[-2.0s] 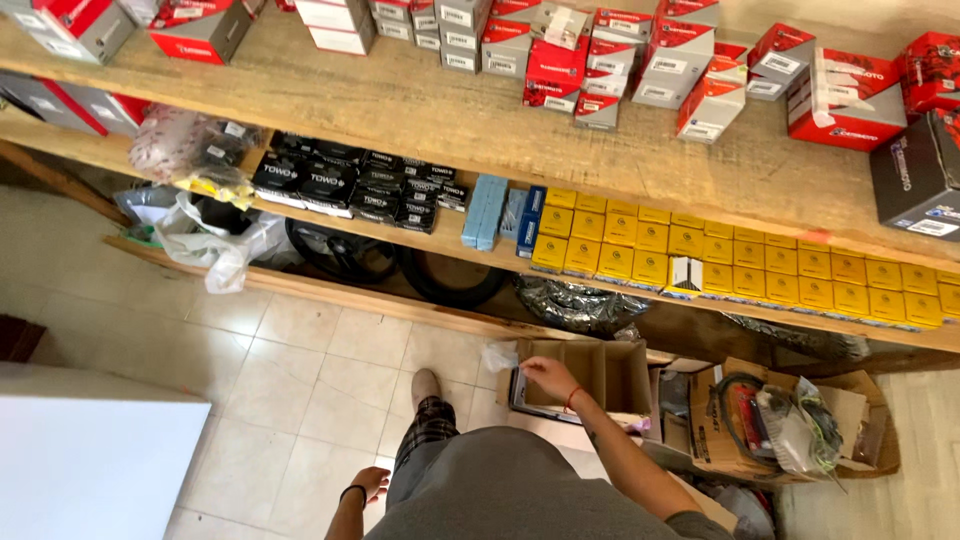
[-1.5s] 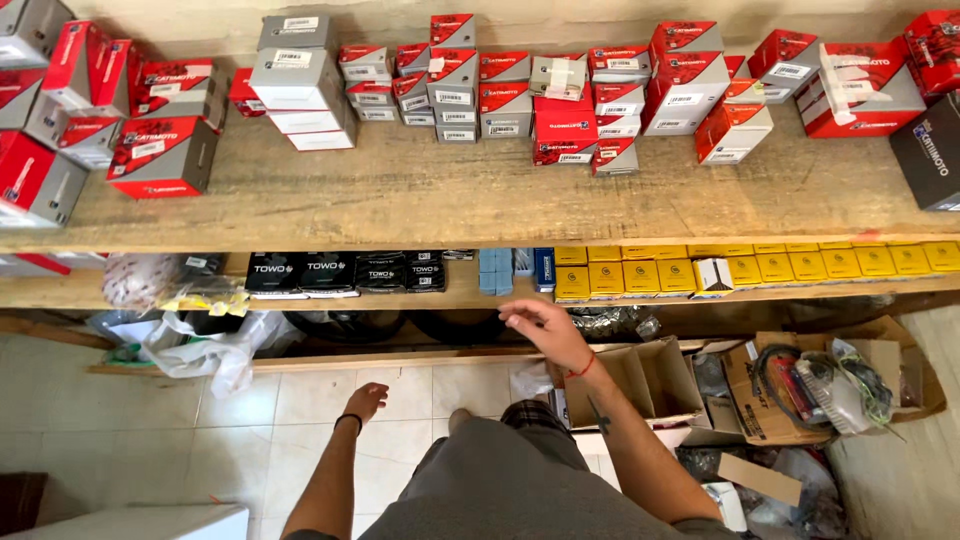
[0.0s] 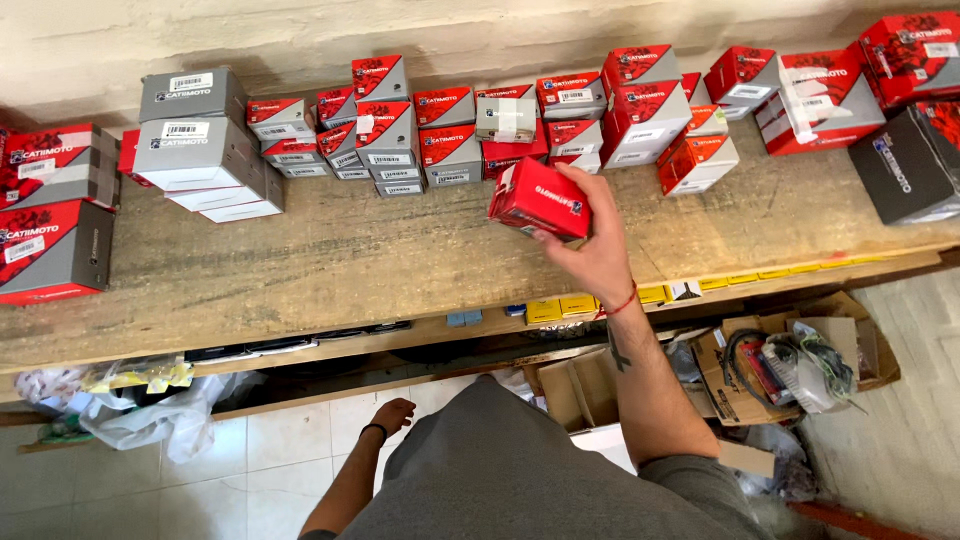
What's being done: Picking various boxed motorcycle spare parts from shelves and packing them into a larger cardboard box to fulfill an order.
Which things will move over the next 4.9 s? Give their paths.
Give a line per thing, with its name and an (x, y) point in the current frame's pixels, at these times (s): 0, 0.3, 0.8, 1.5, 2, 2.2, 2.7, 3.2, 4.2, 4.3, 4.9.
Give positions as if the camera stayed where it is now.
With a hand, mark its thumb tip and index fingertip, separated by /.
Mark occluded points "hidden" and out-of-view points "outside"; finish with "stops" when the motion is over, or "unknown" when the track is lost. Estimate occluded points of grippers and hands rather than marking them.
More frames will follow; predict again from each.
small red and grey Catimoto box: (540, 199) (549, 260) (568, 398) outside outside outside outside outside outside outside outside
left hand: (419, 402)/(421, 403) (413, 405)/(415, 404) (490, 425)/(510, 404) outside outside outside outside outside outside outside outside
right hand: (533, 235)/(559, 161) (569, 276)/(568, 246) (581, 421)/(591, 387) outside outside outside outside outside outside outside outside

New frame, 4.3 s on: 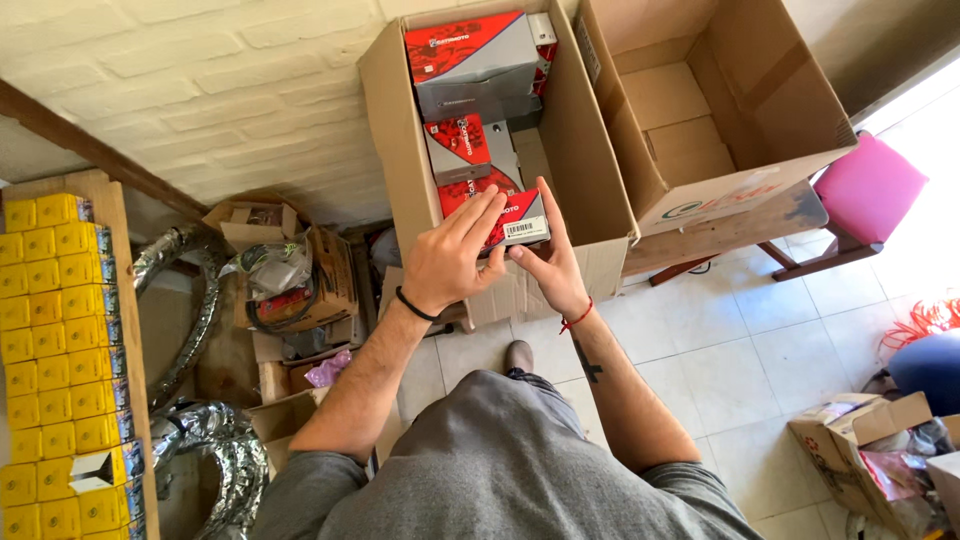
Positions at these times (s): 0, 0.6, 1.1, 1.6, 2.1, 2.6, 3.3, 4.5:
small red and grey Catimoto box: (513, 220) (563, 181) (562, 159) (530, 138) (509, 132) (502, 127) (523, 115) (543, 125)
silver metal intake pipe: hidden hidden hidden (534, 142) (508, 138) (502, 132) (524, 124) (502, 113)
left hand: (500, 246)/(506, 200) (521, 124)/(527, 114) (558, 172)/(544, 123) (516, 145)/(509, 98) (486, 115)/(480, 80) (461, 112)/(455, 81) (513, 133)/(518, 115) (490, 119)/(495, 90)
right hand: (509, 248)/(544, 181) (565, 201)/(575, 134) (551, 167)/(566, 131) (564, 131)/(547, 109) (539, 147)/(533, 111) (529, 148)/(533, 117) (540, 133)/(545, 98) (558, 140)/(561, 110)

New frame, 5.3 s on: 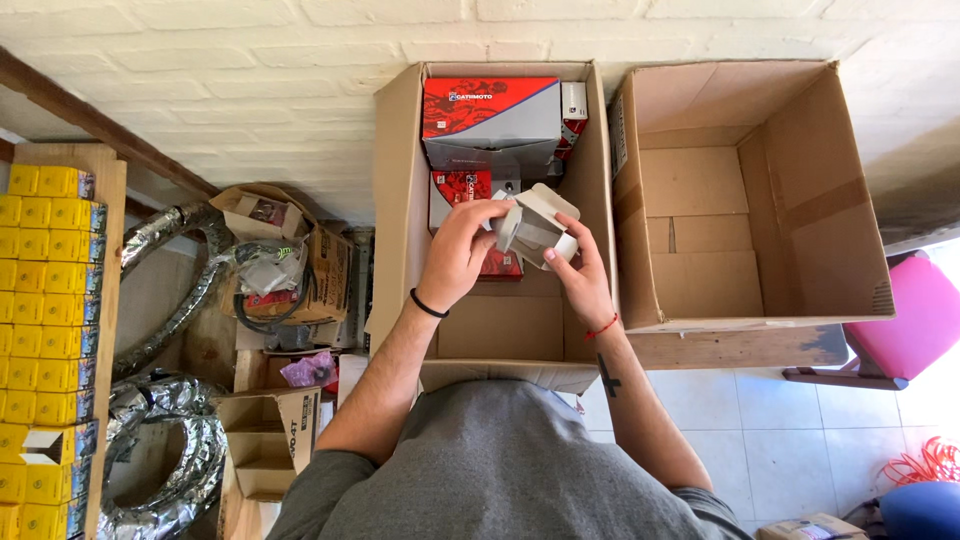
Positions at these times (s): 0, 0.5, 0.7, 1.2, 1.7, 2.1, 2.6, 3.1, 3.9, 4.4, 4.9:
small red and grey Catimoto box: (540, 229) (531, 232) (529, 233) (520, 236) (507, 228) (513, 229) (510, 228) (510, 234) (525, 190) (524, 168) (509, 195)
silver metal intake pipe: (506, 225) (522, 244) (521, 245) (517, 243) (517, 237) hidden hidden hidden hidden hidden hidden
left hand: (499, 232)/(509, 207) (511, 240)/(528, 230) (513, 244)/(526, 233) (461, 207)/(474, 192) (497, 236)/(490, 214) (486, 236)/(495, 207) (497, 237)/(507, 221) (495, 231)/(508, 217) (486, 209)/(477, 176) (454, 192)/(454, 174) (455, 210)/(458, 205)
right hand: (548, 248)/(562, 212) (539, 255)/(548, 216) (545, 250)/(546, 219) (551, 248)/(552, 215) (548, 233)/(535, 201) (539, 231)/(537, 208) (551, 217)/(533, 196) (545, 220)/(530, 203) (540, 211)/(553, 177) (526, 179)/(530, 188) (505, 199)/(517, 212)

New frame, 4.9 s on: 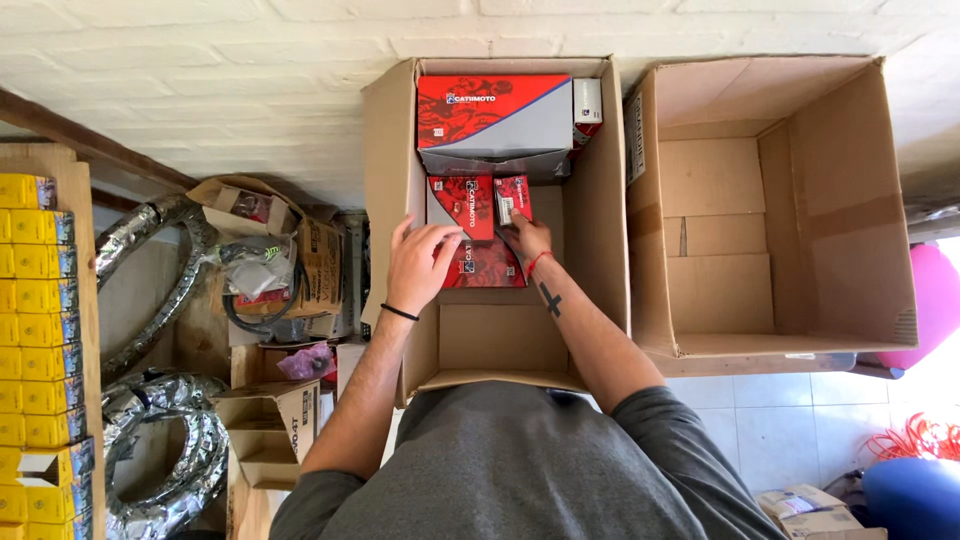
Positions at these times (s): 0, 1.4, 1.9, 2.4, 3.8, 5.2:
small red and grey Catimoto box: (513, 199) (463, 264) (450, 264) (456, 268) (456, 258) (456, 258)
left hand: (459, 237)/(461, 230) (419, 244)/(430, 234) (422, 273)/(428, 260) (420, 273)/(426, 261) (402, 281)/(425, 268) (408, 532)/(414, 522)
right hand: (510, 205)/(521, 215) (470, 272)/(469, 249) (457, 281)/(445, 240) (466, 252)/(482, 254) (481, 271)/(477, 247) (509, 431)/(493, 433)

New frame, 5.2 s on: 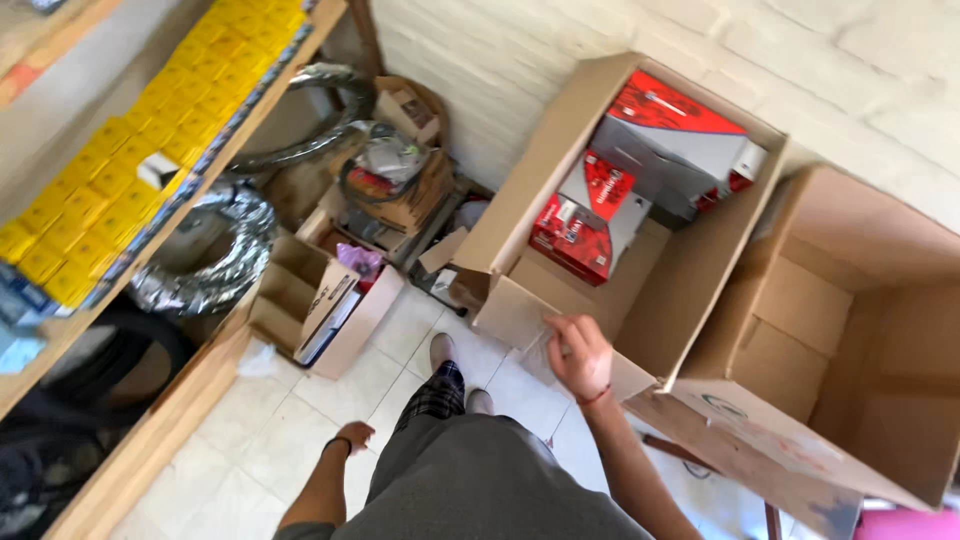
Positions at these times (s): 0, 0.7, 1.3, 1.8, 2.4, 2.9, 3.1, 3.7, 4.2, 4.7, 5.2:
small orange and grey box: hidden hidden hidden outside outside outside outside outside outside (9, 329) (156, 349)
left hand: (370, 418)/(377, 417) (265, 509)/(277, 494) (165, 499)/(177, 490) (139, 479)/(155, 475) (103, 429)/(123, 427) (96, 411)/(115, 408) (93, 405)/(110, 402) (89, 396)/(109, 392) (17, 352)/(31, 333) outside (103, 391)/(126, 341)
right hand: (559, 331)/(548, 321) (469, 401)/(473, 402) (335, 402)/(341, 398) (193, 319)/(192, 316) outside outside outside outside outside outside/(12, 280) (155, 329)/(172, 313)

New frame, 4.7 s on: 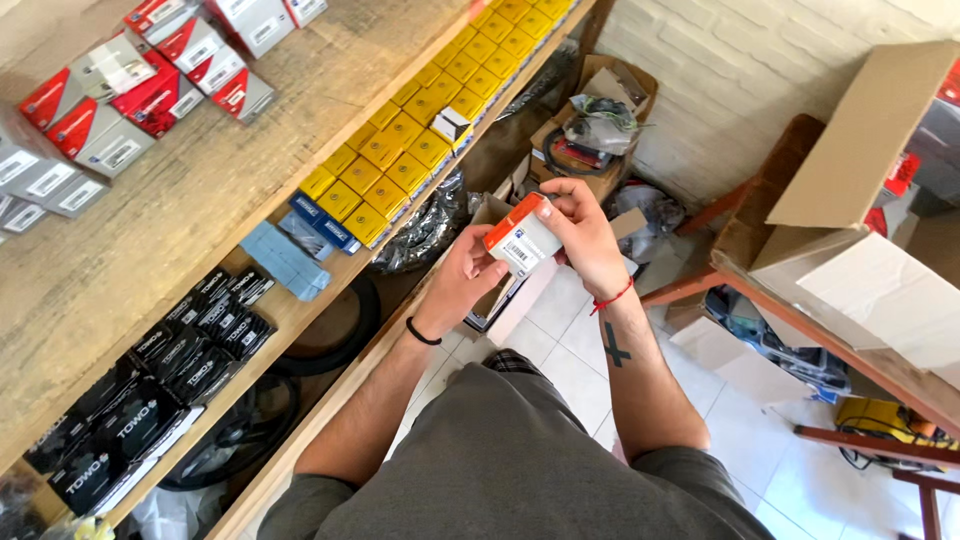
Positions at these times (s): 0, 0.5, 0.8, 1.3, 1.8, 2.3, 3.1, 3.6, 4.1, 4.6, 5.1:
small orange and grey box: (523, 234) (666, 259) (772, 290) (875, 307) (903, 298) (940, 226) (939, 194) outside outside outside outside
dark part in clear plastic bag: hidden hidden hidden hidden hidden hidden (949, 198) outside outside outside outside
left hand: (509, 266)/(500, 229) (647, 289)/(642, 251) (743, 313)/(744, 276) (822, 317)/(841, 286) (864, 307)/(895, 267) outside/(945, 182) outside/(943, 170) outside outside outside outside
right hand: (538, 206)/(543, 190) (716, 236)/(698, 227) (867, 253)/(836, 243) outside/(955, 290) outside (955, 231)/outside (940, 215)/outside outside outside outside outside

